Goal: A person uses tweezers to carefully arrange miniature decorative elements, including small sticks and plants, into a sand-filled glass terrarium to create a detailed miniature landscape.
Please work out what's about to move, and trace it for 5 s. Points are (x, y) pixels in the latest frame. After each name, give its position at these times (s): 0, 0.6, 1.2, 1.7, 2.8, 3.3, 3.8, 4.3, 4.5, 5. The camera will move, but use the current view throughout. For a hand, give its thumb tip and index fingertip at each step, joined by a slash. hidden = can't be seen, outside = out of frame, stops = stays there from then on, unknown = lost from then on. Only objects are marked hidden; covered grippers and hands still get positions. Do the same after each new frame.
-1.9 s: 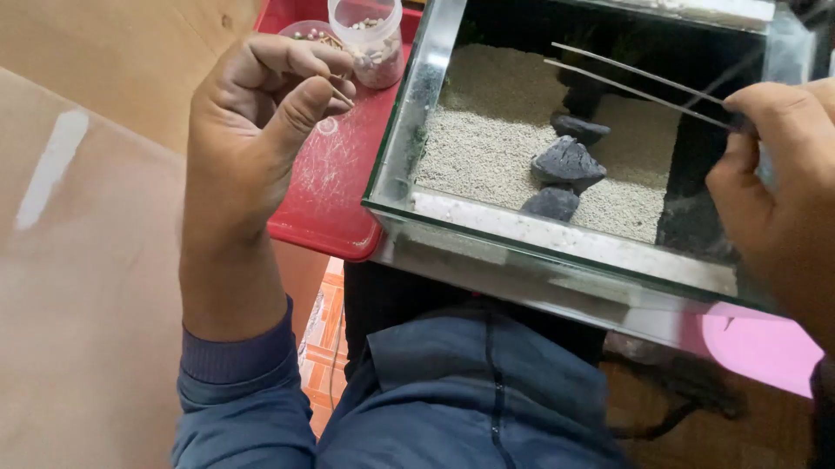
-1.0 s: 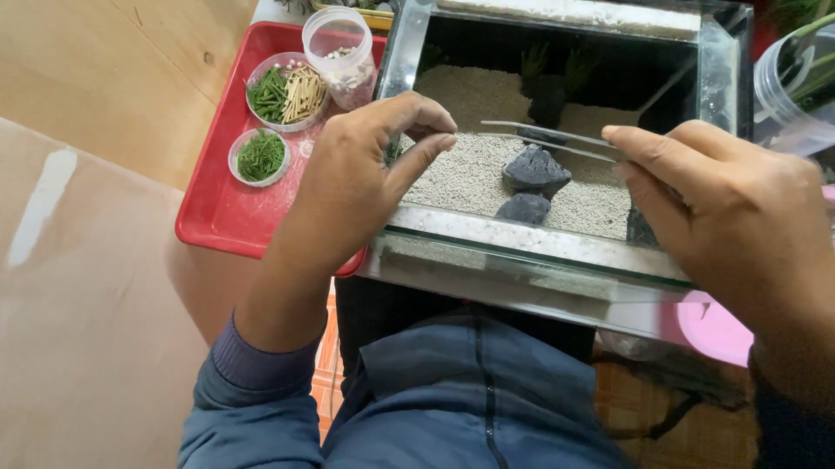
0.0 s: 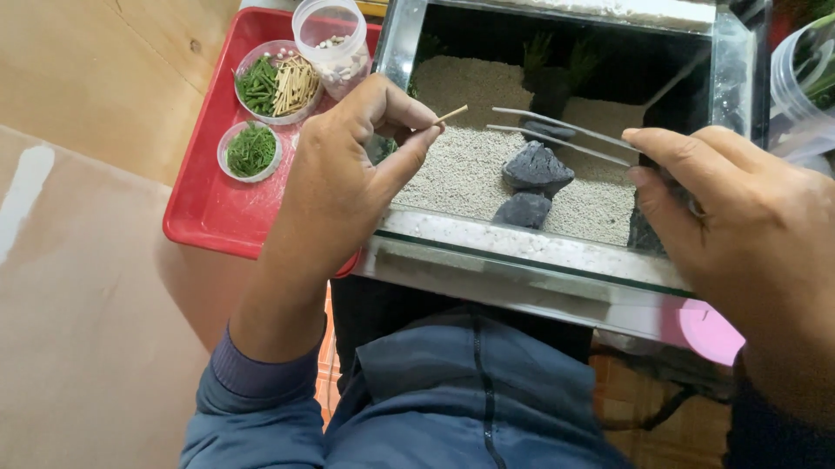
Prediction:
long metal tweezers: (600, 143) (595, 148) (594, 146) (574, 153) (575, 155) (576, 153) (581, 147) (564, 149) (577, 136) (624, 115)
small wooden stick: (449, 115) (449, 113) (446, 122) (451, 139) (460, 146) (461, 145) (467, 139) (455, 158) (461, 145) (444, 130)
left hand: (434, 129)/(429, 137) (442, 133)/(451, 118) (444, 136)/(440, 127) (453, 149)/(444, 143) (460, 161)/(452, 157) (462, 160)/(458, 134) (438, 147)/(451, 111) (406, 136)/(442, 109) (456, 172)/(458, 127) (445, 146)/(439, 149)
right hand: (642, 164)/(634, 130) (637, 164)/(628, 141) (643, 170)/(624, 132) (610, 165)/(598, 144) (610, 166)/(598, 149) (613, 162)/(603, 147) (618, 155)/(606, 145) (605, 156)/(593, 146) (625, 143)/(611, 128) (691, 125)/(655, 106)

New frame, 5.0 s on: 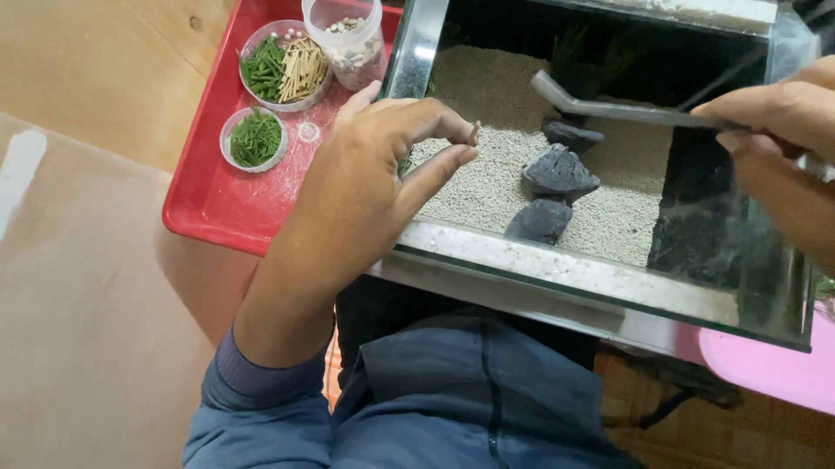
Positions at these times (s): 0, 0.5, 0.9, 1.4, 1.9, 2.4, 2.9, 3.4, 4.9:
long metal tweezers: (665, 119) (633, 145) (620, 155) (620, 148) (612, 153) (608, 153) (622, 143) (594, 140) (606, 139)
small wooden stick: (474, 133) (474, 135) (475, 140) (479, 146) (480, 148) (482, 149) (491, 138) (473, 143) (462, 117)
left hand: (474, 151)/(467, 153) (476, 156)/(462, 156) (476, 161)/(466, 157) (480, 166)/(468, 166) (476, 167)/(470, 160) (479, 168)/(467, 165) (473, 166)/(481, 110) (438, 125)/(460, 98) (434, 100)/(459, 109)
right hand: (742, 135)/(702, 111) (678, 157)/(666, 102) (682, 159)/(638, 123) (678, 151)/(656, 129) (665, 155)/(639, 131) (664, 155)/(639, 132) (676, 148)/(657, 122) (644, 143)/(624, 129) (657, 147)/(632, 124)

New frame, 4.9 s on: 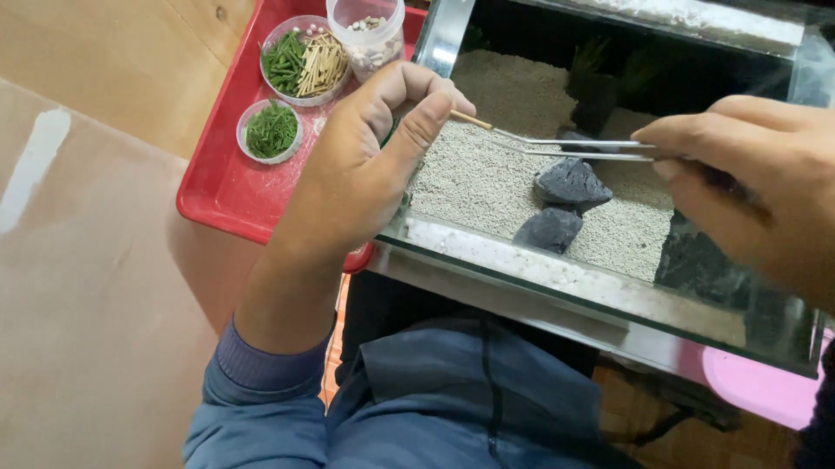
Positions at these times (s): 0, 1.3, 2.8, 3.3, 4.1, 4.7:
long metal tweezers: (613, 150) (600, 132) (478, 201) stops
left hand: (442, 101)/(467, 111) (444, 102)/(469, 115) (397, 133)/(408, 80) (395, 130)/(410, 79) (395, 126)/(413, 81) (396, 128)/(417, 81)
right hand: (663, 160)/(640, 136) (653, 140)/(629, 118) (536, 199)/(535, 198) (543, 217)/(521, 198) (535, 235)/(525, 205) (530, 235)/(524, 203)

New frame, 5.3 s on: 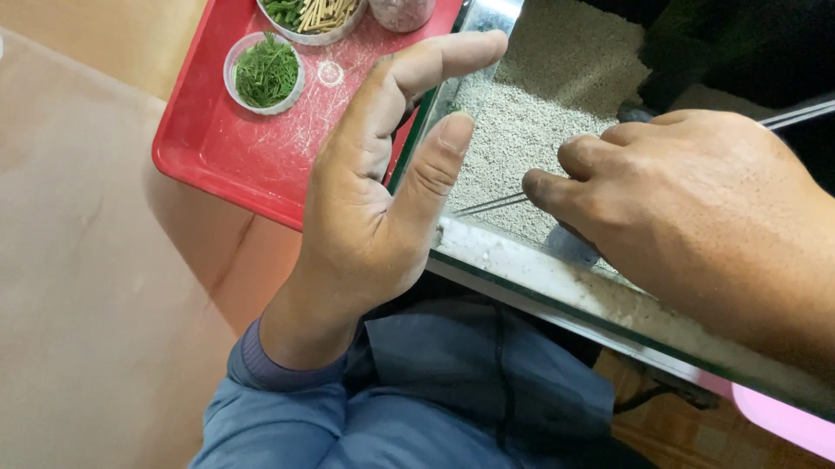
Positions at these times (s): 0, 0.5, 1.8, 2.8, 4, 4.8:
long metal tweezers: (511, 199) (510, 200) (508, 204) (509, 206) (510, 204) (540, 202)
left hand: (460, 121)/(489, 41) (466, 117)/(494, 43) (477, 124)/(499, 49) (480, 125)/(506, 50) (479, 129)/(505, 53) (479, 129)/(505, 57)
right hand: (578, 233)/(562, 200) (580, 224)/(565, 204) (588, 209)/(569, 203) (584, 214)/(567, 213) (587, 209)/(568, 205) (606, 211)/(611, 215)

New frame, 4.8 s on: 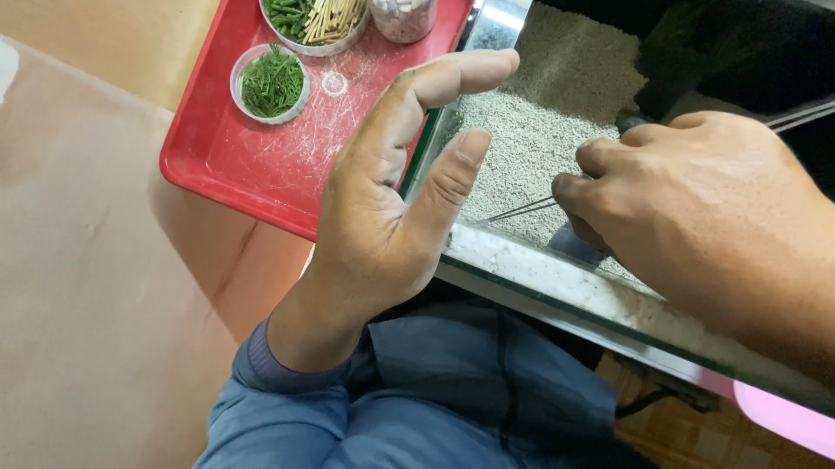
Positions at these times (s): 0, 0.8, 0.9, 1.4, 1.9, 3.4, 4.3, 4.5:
long metal tweezers: (538, 205) (516, 202) (519, 199) (517, 209) (518, 209) (514, 203) (566, 189) (564, 184)
left hand: (478, 133)/(502, 66) (480, 133)/(507, 69) (479, 134)/(506, 72) (479, 136)/(507, 74) (480, 133)/(506, 76) (482, 135)/(508, 80) (248, 8)/(251, 7) outside
right hand: (602, 213)/(607, 217) (581, 206)/(578, 206) (587, 205)/(585, 210) (579, 214)/(584, 214) (577, 217)/(590, 223) (558, 209)/(581, 211) (602, 202)/(602, 174) (600, 197)/(614, 179)

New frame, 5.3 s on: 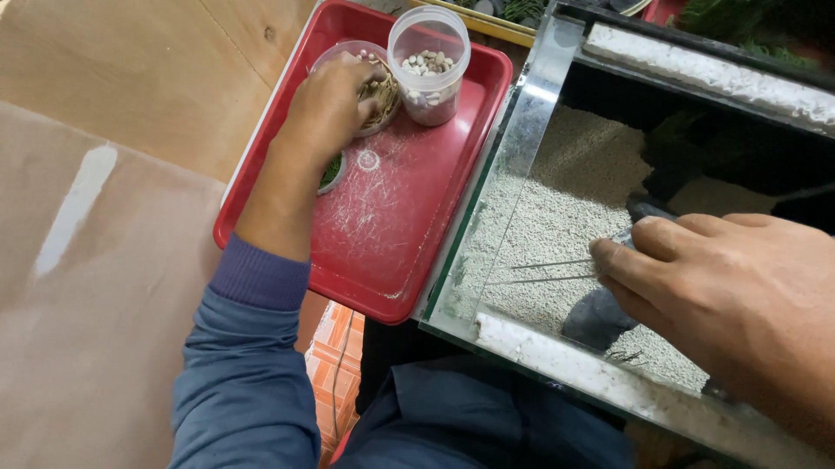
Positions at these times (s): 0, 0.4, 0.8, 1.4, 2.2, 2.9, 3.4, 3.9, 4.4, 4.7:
long metal tweezers: (574, 268) (575, 268) (576, 266) (582, 262) (639, 244) (627, 265) (631, 264) (648, 243) (567, 274) (551, 277)
small wooden stick: hidden hidden hidden (361, 58) (463, 227) (506, 262) (506, 253) (541, 229) (494, 281) hidden
left hand: (379, 107)/(379, 77) (378, 108)/(360, 96) (370, 99)/(356, 98) (351, 78)/(351, 87) (434, 269)/(431, 250) (472, 286)/(468, 273) (478, 289)/(474, 269) (462, 353)/(471, 241) (438, 333)/(452, 305) (431, 323)/(445, 305)
right hand: (622, 287)/(626, 271) (610, 288)/(627, 273) (608, 284)/(621, 266) (611, 280)/(624, 262) (708, 267)/(680, 230) (696, 288)/(671, 247) (704, 283)/(673, 254) (705, 255)/(680, 234) (607, 277)/(641, 294) (588, 274)/(632, 295)

